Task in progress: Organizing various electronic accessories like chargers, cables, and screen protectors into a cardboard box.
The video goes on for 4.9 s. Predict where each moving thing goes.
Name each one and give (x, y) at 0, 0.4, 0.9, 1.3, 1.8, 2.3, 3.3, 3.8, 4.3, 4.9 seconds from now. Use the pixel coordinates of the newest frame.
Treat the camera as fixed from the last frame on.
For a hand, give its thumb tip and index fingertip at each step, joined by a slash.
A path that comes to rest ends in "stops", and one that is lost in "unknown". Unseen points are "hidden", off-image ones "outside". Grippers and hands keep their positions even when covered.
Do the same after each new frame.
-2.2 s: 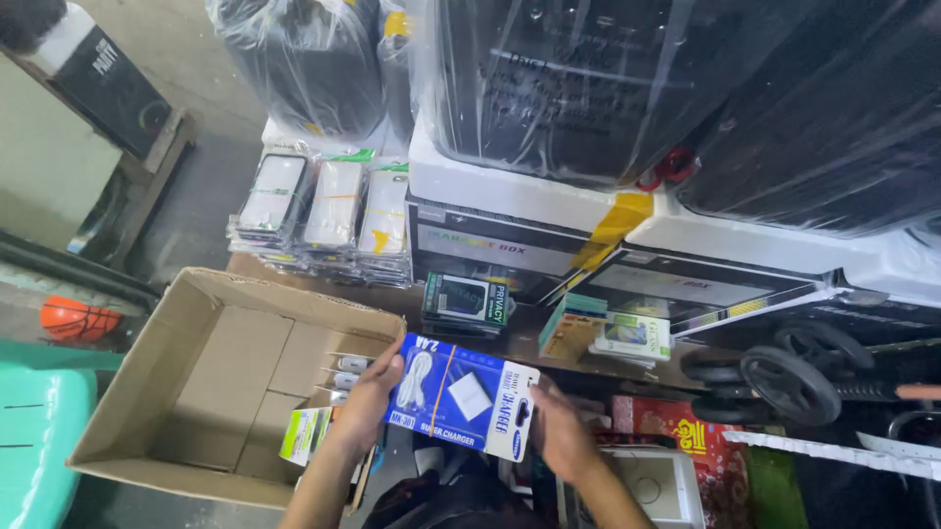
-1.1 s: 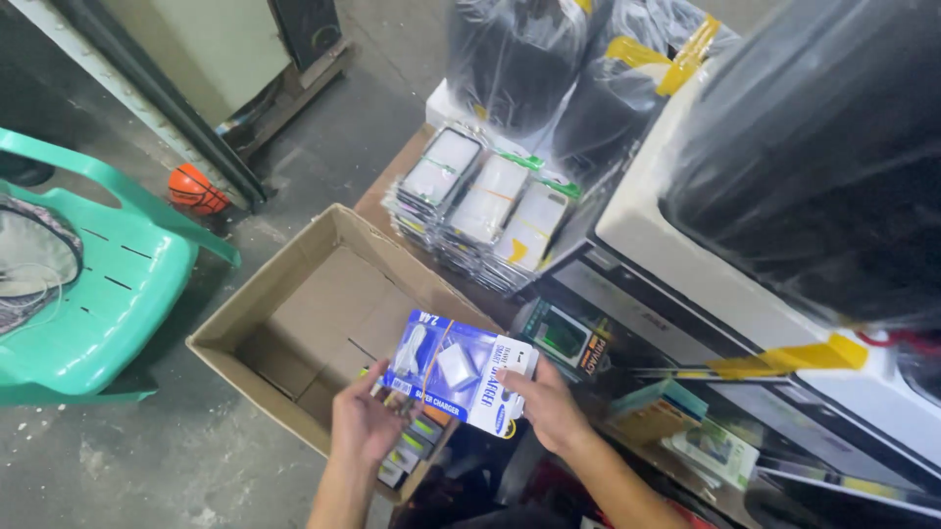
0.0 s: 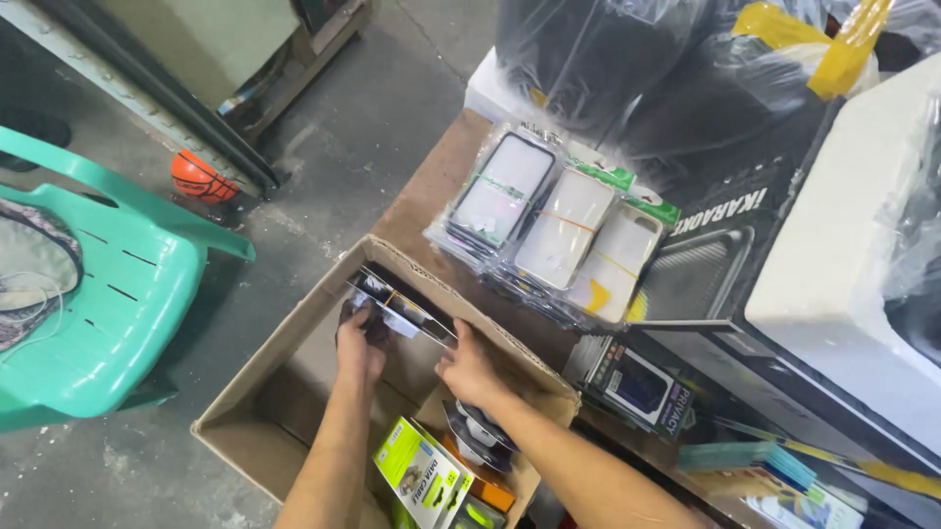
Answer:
left hand: (366, 306)/(363, 295) (381, 296)/(357, 288) (394, 319)/(382, 313) (445, 375)/(429, 349) (559, 446)/(553, 417) outside/(599, 522) outside outside outside outside
right hand: (438, 364)/(456, 317) (462, 389)/(472, 356) (576, 457)/(573, 435) outside outside outside outside outside outside outside

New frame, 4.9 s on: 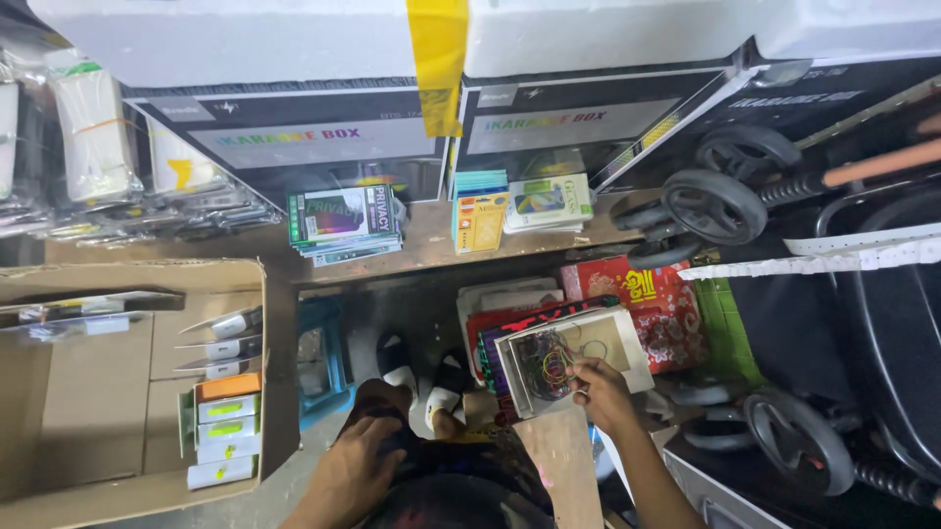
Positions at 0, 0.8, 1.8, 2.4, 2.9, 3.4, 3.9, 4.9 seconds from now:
stack of purple and yellow Samsung charger packs: (222, 344) (222, 344) (222, 344) (222, 344) (209, 348) (169, 348) (181, 360) (319, 387)
green rubber band: hidden (490, 409) (393, 430) (363, 400) (244, 400) (129, 328) (110, 248) (320, 313)
left hand: (400, 455)/(399, 421) (470, 438)/(475, 383) (176, 406)/(176, 370) (146, 376)/(143, 336) (158, 372)/(154, 345) (96, 359)/(94, 344) (38, 313)/(58, 306) (213, 439)/(229, 349)
right hand: (577, 366)/(579, 361) (496, 423)/(491, 400) (372, 460)/(370, 423) (335, 428)/(352, 368) (228, 431)/(228, 371) (120, 364)/(101, 294) (65, 292)/(83, 201) (279, 330)/(302, 275)

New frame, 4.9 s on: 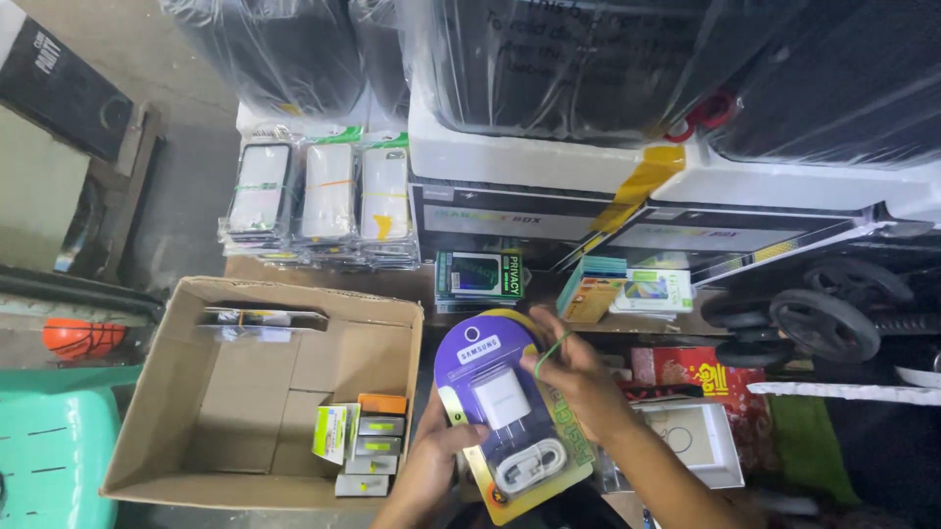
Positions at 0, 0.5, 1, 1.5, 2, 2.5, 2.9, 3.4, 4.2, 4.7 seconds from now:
stack of purple and yellow Samsung charger packs: (509, 413) (539, 403) (520, 408) (522, 411) (531, 405) (519, 397) (530, 391) (514, 470) (503, 473) (487, 465)
green rubber band: (551, 351) (610, 367) (631, 343) hidden hidden hidden (585, 360) (553, 403) (590, 367) hidden
left hand: (480, 436)/(472, 367) (527, 446)/(520, 380) (496, 451)/(513, 396) (496, 449)/(504, 370) (517, 432)/(517, 365) (507, 434)/(497, 371) (546, 432)/(504, 392) (397, 455)/(438, 400) (531, 454)/(516, 411) (506, 443)/(503, 421)
right hand: (528, 360)/(527, 318) (582, 362)/(580, 322) (630, 331)/(592, 316) (607, 344)/(567, 331) (620, 354)/(585, 333) (605, 367)/(568, 335) (577, 372)/(547, 338) (559, 446)/(502, 391) (575, 397)/(543, 356) (564, 430)/(535, 406)

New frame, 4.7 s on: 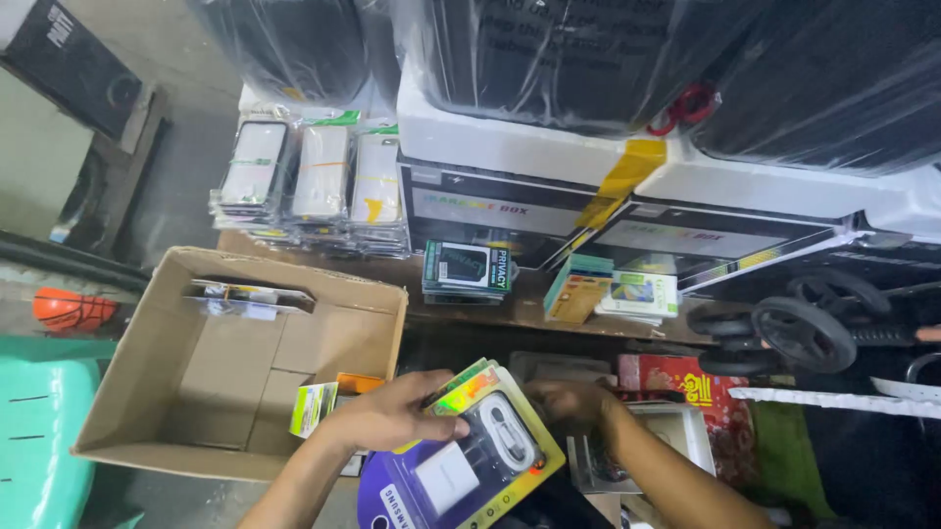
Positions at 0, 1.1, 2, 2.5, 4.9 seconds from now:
stack of purple and yellow Samsung charger packs: (459, 463) (437, 431) (471, 477) (473, 482) (486, 451)
green rubber band: hidden hidden (567, 439) (580, 460) hidden
left hand: (466, 433)/(467, 413) (414, 400)/(441, 349) (467, 459)/(505, 400) (473, 468)/(517, 407) (480, 441)/(472, 393)
right hand: (535, 431)/(509, 406) (522, 371)/(487, 376) (545, 454)/(531, 435) (560, 475)/(562, 476) outside/(517, 456)

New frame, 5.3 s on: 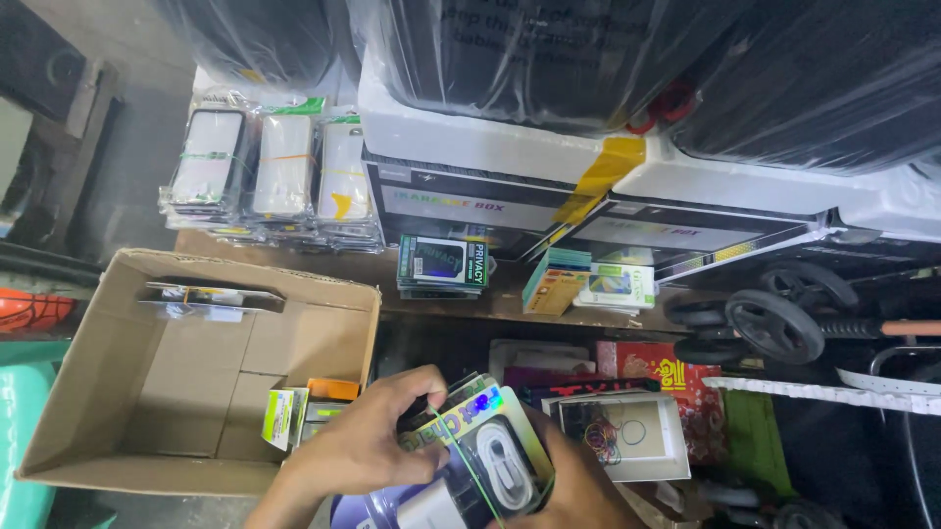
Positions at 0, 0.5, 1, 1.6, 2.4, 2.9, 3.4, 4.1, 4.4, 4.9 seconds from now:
stack of purple and yellow Samsung charger packs: (453, 473) (443, 475) (430, 411) (443, 400) (488, 379) (476, 371) (462, 374) (365, 384) (263, 376) (169, 365)
green rubber band: (465, 461) (455, 465) (430, 373) (440, 365) (482, 366) (470, 349) (454, 352) (335, 368) (227, 357) (136, 354)
left hand: (441, 459)/(428, 411) (422, 461)/(410, 424) (399, 384)/(378, 376) (409, 379)/(399, 375) (427, 362)/(406, 270) (407, 325)/(442, 304) (395, 305)/(401, 291) (259, 361)/(283, 349) (190, 402)/(193, 408) (132, 363)/(136, 362)
right hand: (492, 522)/(501, 401) (501, 510)/(489, 440) (476, 375)/(448, 354) (490, 354)/(472, 362) (539, 343)/(502, 346) (532, 354)/(500, 331) (493, 365)/(484, 322) (404, 402)/(384, 368) (278, 395)/(278, 334) (188, 392)/(170, 329)

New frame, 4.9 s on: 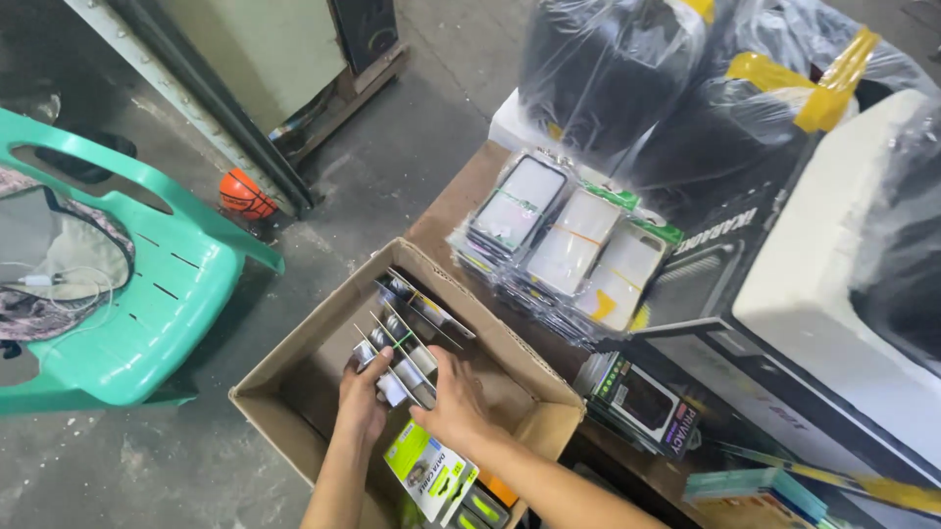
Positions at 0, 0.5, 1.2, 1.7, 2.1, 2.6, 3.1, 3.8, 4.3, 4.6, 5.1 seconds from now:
stack of purple and yellow Samsung charger packs: (396, 357) (384, 332) (401, 330) (420, 326) (445, 329) (431, 336) stops
green rubber band: (394, 344) (384, 327) (398, 318) (415, 317) (417, 321) (421, 326) stops
green and white data cable pack: (429, 470) (429, 470) (429, 470) (429, 470) (429, 470) (429, 470) (458, 468) (433, 434) (474, 396) (470, 405) (523, 361)
left hand: (387, 351)/(380, 342) (371, 331)/(358, 324) (385, 324)/(387, 325) (419, 340)/(361, 324) (479, 349)/(455, 302) (482, 360)/(459, 311) (476, 525)/(496, 448) (434, 462)/(461, 422) (473, 415)/(508, 382) (472, 408)/(509, 382) (535, 361)/(559, 346)
right hand: (414, 411)/(434, 345) (436, 391)/(458, 342) (470, 396)/(494, 359) (581, 486)/(581, 460) outside outside outside outside outside stops

